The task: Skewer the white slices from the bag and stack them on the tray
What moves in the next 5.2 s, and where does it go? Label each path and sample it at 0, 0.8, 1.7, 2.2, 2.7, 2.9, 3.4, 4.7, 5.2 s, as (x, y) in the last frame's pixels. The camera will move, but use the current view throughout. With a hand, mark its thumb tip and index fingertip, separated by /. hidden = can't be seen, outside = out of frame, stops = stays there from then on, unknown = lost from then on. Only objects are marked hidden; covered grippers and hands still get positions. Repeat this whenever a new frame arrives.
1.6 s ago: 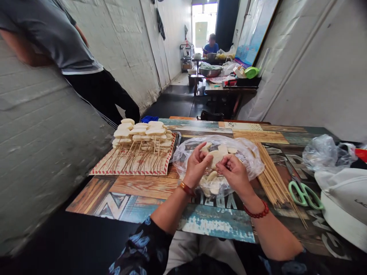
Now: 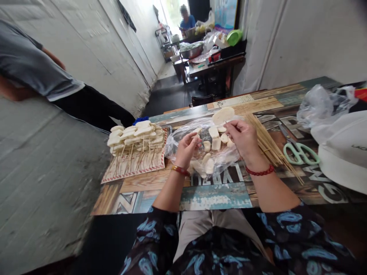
oval white slice: (223, 116) (225, 112) (200, 138) (211, 128) (197, 146) (197, 145) (196, 146) (196, 151) (196, 151)
bamboo skewer: (227, 130) (227, 123) (205, 146) (215, 137) (203, 153) (202, 153) (202, 153) (201, 157) (201, 157)
left hand: (199, 137)/(198, 134) (220, 135)/(216, 130) (185, 133)/(186, 133) (176, 132)/(177, 132) (179, 134)/(180, 131) (180, 134)/(180, 132) (183, 134)/(183, 132) (182, 137)/(182, 136) (183, 138)/(183, 137)
right hand: (225, 125)/(224, 128) (228, 121)/(225, 125) (205, 146)/(206, 149) (214, 135)/(215, 138) (203, 152)/(203, 155) (203, 152)/(202, 155) (203, 153)/(202, 157) (200, 156)/(201, 161) (200, 157)/(202, 161)

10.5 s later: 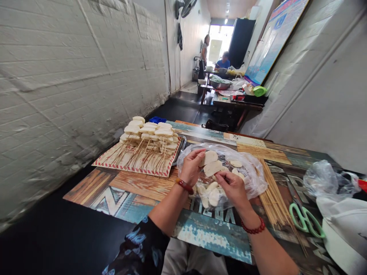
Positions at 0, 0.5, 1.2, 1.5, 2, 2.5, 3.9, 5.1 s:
left hand: (207, 153)/(205, 152) (207, 154)/(205, 155) (209, 154)/(206, 155) (210, 155)/(207, 156) (203, 148)/(208, 149) (210, 155)/(209, 150) (204, 148)/(209, 149) (219, 159)/(215, 152)

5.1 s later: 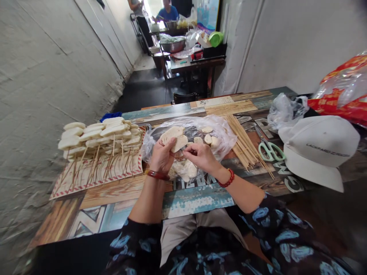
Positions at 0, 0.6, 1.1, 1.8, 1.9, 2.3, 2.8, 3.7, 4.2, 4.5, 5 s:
oval white slice: (179, 143) (225, 106) (227, 106) (205, 123) (199, 126) (183, 149) stops
oblong white slice: (172, 135) (224, 92) (225, 92) (199, 110) (192, 115) (172, 142) (172, 146) (172, 145) (175, 143) stops
small white slice: (214, 141) (214, 141) (215, 141) (180, 139) (178, 136) (162, 136) (160, 138) (164, 138) (163, 137) (161, 137) (164, 138)
bamboo skewer: (185, 151) (228, 137) (228, 133) (212, 137) (206, 139) (191, 156) stops
left hand: (179, 138)/(175, 131) (196, 138)/(196, 134) (213, 147)/(215, 145) (179, 135)/(179, 134) (175, 135)/(175, 133) (159, 136)/(159, 133) (156, 136)/(158, 133) (161, 138)/(164, 135) (161, 138)/(163, 134) (159, 138)/(159, 132) (162, 138)/(163, 133)
right hand: (184, 152)/(184, 156) (223, 118)/(220, 122) (226, 117)/(222, 121) (207, 132)/(206, 135) (203, 136)/(202, 139) (188, 157)/(189, 159) (186, 159)/(187, 161) (186, 157)/(188, 160) stops

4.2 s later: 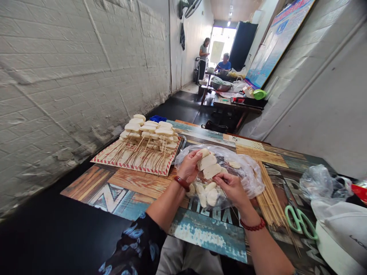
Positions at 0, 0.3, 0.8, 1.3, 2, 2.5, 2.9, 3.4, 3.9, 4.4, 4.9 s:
oval white slice: (212, 170) (212, 170) (212, 171) (213, 171) (215, 172) (208, 167) (204, 168) (209, 169) (209, 168) (214, 164) (213, 164)
oblong white slice: (208, 162) (207, 161) (208, 161) (210, 163) (212, 163) (205, 159) (202, 159) (208, 160) (208, 158) (210, 155) (211, 154)
small white slice: (204, 153) (202, 152) (204, 154) (205, 155) (207, 157) (200, 152) (200, 149) (207, 151) (208, 149) (211, 146) (210, 146)
bamboo skewer: (216, 180) (216, 179) (216, 180) (217, 180) (220, 186) (214, 178) (209, 179) (213, 179) (213, 177) (216, 174) (216, 174)
left hand: (205, 153)/(204, 151) (204, 152)/(202, 147) (206, 154)/(205, 150) (208, 156)/(207, 152) (209, 157)/(209, 154) (202, 152)/(198, 146) (202, 150)/(205, 149) (206, 151)/(208, 152) (203, 148)/(208, 149) (216, 160)/(215, 150) (205, 149)/(212, 149)

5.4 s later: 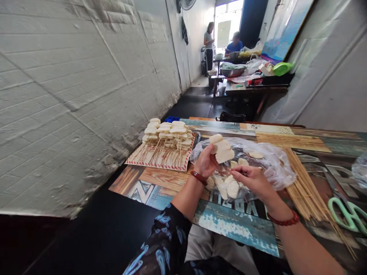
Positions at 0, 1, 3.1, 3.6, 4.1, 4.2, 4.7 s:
oval white slice: (225, 156) (221, 154) (151, 130) (153, 130) (152, 124) stops
oblong white slice: (221, 147) (216, 146) (154, 124) (154, 124) (153, 119) stops
small white slice: (216, 139) (210, 139) (154, 119) (155, 119) (155, 114) stops
bamboo skewer: (231, 169) (229, 167) (156, 141) (155, 143) (149, 138) stops
left hand: (214, 142)/(220, 140) (207, 137)/(216, 137) unknown
right hand: (231, 172)/(228, 174) (228, 170)/(228, 173) (139, 134)/(142, 136) (144, 141)/(142, 141) (154, 130)/(157, 133) (175, 129)/(180, 132) (231, 166)/(229, 168)

